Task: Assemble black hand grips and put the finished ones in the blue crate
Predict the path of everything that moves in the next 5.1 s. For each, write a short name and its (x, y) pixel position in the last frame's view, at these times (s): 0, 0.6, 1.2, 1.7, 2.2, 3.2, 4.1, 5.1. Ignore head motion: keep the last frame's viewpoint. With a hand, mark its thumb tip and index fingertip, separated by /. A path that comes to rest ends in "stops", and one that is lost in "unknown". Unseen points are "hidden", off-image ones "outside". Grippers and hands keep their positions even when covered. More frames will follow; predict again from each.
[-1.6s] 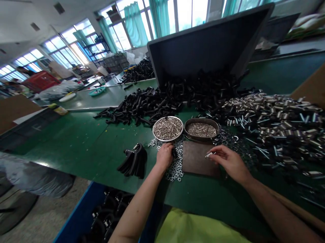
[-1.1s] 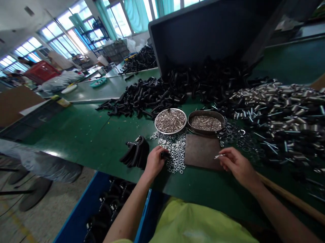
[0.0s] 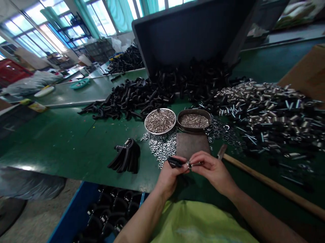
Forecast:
black hand grip handle: (175, 163) (184, 174) (190, 173) (185, 172) (188, 164) (182, 164) (180, 159) (180, 154)
silver coil spring: (193, 165) (199, 155) (199, 158) (189, 154) (192, 149) (184, 145) (174, 144) (177, 139)
adjusting screw with black knob: hidden hidden hidden hidden hidden (225, 123) (185, 151) (185, 149)
left hand: (190, 166)/(185, 161) (194, 165)/(191, 163) (206, 174)/(200, 168) (194, 162)/(191, 168) (186, 149)/(195, 161) (176, 144)/(188, 155) (180, 147)/(181, 149) (181, 148)/(174, 146)
right hand: (192, 167)/(192, 165) (196, 157)/(196, 152) (196, 161)/(195, 157) (213, 139)/(212, 139) (198, 150)/(198, 151) (226, 126)/(222, 122) (190, 148)/(187, 151) (188, 145)/(187, 148)

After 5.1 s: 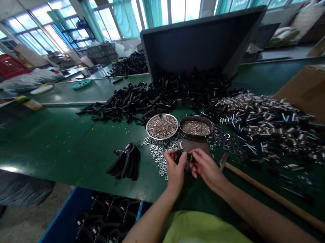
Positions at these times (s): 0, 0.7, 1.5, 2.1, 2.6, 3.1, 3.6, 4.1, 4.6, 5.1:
black hand grip handle: (184, 162) (191, 163) (194, 164) (193, 165) (193, 165) (185, 165) (188, 166) (194, 162) (192, 163) (192, 163)
silver coil spring: (181, 146) hidden hidden (197, 154) (197, 154) (187, 147) (189, 148) (196, 150) (196, 154) (195, 156)
adjusting screw with black knob: (189, 157) (193, 164) (192, 163) (193, 163) (193, 163) (182, 153) (184, 154) (192, 159) stops
wooden-handled hammer: (264, 188) (264, 188) (264, 188) (264, 188) (264, 188) (264, 188) (264, 188) (264, 188) (260, 183) (233, 170)
left hand: (185, 155)/(177, 153) (198, 172)/(192, 158) (196, 172)/(191, 159) (196, 173)/(194, 155) (196, 172)/(193, 155) (178, 149)/(183, 154) (180, 151)/(187, 155) (197, 167)/(192, 151) (195, 171)/(189, 156) (195, 172)/(190, 156)
right hand: (192, 153)/(191, 155) (168, 130)/(168, 132) (191, 150)/(193, 155) (197, 129)/(195, 129) (196, 126)/(195, 127) (203, 136)/(203, 136) (192, 156)/(196, 157) (194, 154)/(193, 157) (244, 179)/(246, 177) (215, 163)/(206, 157)

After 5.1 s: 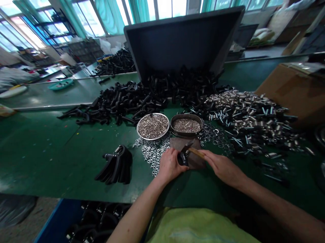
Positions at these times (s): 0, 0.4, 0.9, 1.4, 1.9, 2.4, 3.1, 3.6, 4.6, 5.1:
black hand grip handle: (184, 160) (184, 159) (196, 156) (195, 167) (193, 161) (192, 176) (183, 178) (188, 179) (187, 166) (187, 166)
silver coil spring: (187, 153) (187, 150) (194, 144) (193, 150) (188, 144) (185, 153) (183, 156) (185, 161) (182, 149) (182, 149)
adjusting screw with black knob: (183, 158) (184, 157) (194, 154) (197, 157) hidden hidden hidden hidden (190, 155) (190, 155)
black hooked grip handle: hidden hidden hidden (130, 119) (134, 128) (175, 161) (174, 164) (176, 168) (175, 163) (175, 163)
wooden-handled hammer: (218, 165) (226, 171) (239, 172) stops
left hand: (187, 168)/(181, 153) (188, 168)/(181, 153) (199, 167)/(187, 152) (131, 120)/(135, 120) (145, 128)/(141, 125) (197, 171)/(183, 154) (190, 174)/(178, 145) (191, 179)/(180, 153) (155, 131)/(155, 129) (157, 130)/(160, 131)
right hand: (205, 158)/(196, 153) (210, 161)/(203, 155) (203, 160)/(200, 147) (192, 155)/(189, 154) (192, 148)/(189, 147) (190, 158)/(187, 161) (179, 158)/(177, 164) (182, 161)/(182, 164) (162, 126)/(158, 125) (180, 138)/(181, 140)

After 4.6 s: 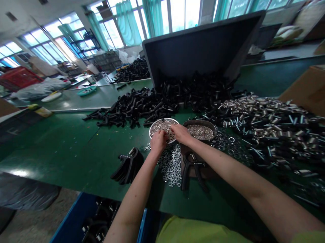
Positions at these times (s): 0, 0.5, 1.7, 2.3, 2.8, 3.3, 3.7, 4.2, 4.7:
wooden-handled hammer: (262, 190) (262, 190) (272, 195) (238, 172) (243, 178) (254, 190) (253, 190) (250, 187) (243, 189)
left hand: (167, 137)/(166, 135) (169, 136)/(171, 137) (183, 152)/(186, 149) (187, 161)/(186, 160) (190, 159)/(190, 157) (184, 156)/(182, 153) (191, 160)/(189, 160) (194, 163)/(192, 163) (194, 167)/(189, 162)
right hand: (174, 132)/(170, 131) (193, 146)/(193, 147) (235, 172)/(231, 168) (217, 158)/(210, 153) (223, 161)/(215, 157) (229, 169)/(222, 165) (229, 170)/(222, 166) (226, 169)/(219, 165) (217, 171)/(207, 161)

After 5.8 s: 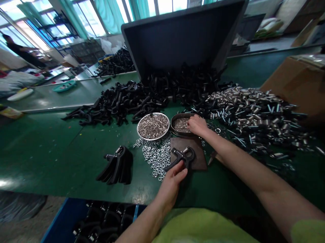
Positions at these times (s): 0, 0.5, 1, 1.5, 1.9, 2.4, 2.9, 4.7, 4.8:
black hand grip handle: hidden (177, 160) (177, 160) (177, 160) (177, 160) (177, 160) (177, 160) (109, 168) (118, 163)
silver coil spring: hidden (185, 150) (185, 150) (185, 150) (185, 150) (185, 150) (185, 150) (114, 152) (114, 151)
adjusting screw with black knob: hidden (177, 152) (177, 152) (177, 152) hidden hidden hidden (105, 158) (105, 158)
black hooked grip handle: hidden (188, 166) (188, 166) (188, 166) (188, 166) (188, 166) (188, 166) (119, 167) (126, 165)
wooden-handled hammer: (244, 179) (244, 179) (244, 179) (246, 177) (247, 176) (249, 175) (228, 166) (250, 177) (253, 179)
right hand: (188, 126)/(188, 128) (192, 124)/(189, 124) (191, 145)/(191, 146) (190, 147)/(189, 148) (201, 150)/(198, 148) (236, 170)/(237, 168) (215, 156)/(207, 146) (235, 163)/(229, 158) (218, 128)/(212, 124)

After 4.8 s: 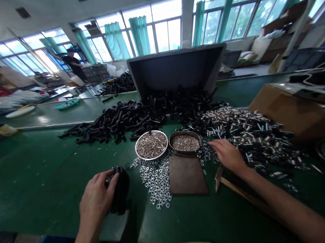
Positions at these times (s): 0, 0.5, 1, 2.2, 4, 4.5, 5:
black hand grip handle: (113, 187) (97, 194) stops
black hooked grip handle: (121, 189) (111, 191) stops
black hand grip handle: hidden (167, 171) (169, 169) (166, 186) (180, 180) (190, 194) (179, 188)
silver coil spring: hidden hidden hidden (195, 186) (189, 172) (192, 175) (184, 177)
left hand: (118, 175)/(115, 173) (177, 169)/(177, 167) (172, 161)/(171, 163) (179, 184)/(176, 177) (195, 183)/(195, 185) (203, 196)/(198, 192) (184, 183)/(185, 186)
right hand: (214, 147)/(208, 143) (203, 123)/(202, 122) (223, 140)/(221, 144) (193, 186)/(193, 183) (186, 176)/(187, 175) (192, 171)/(191, 173) (208, 155)/(207, 154)

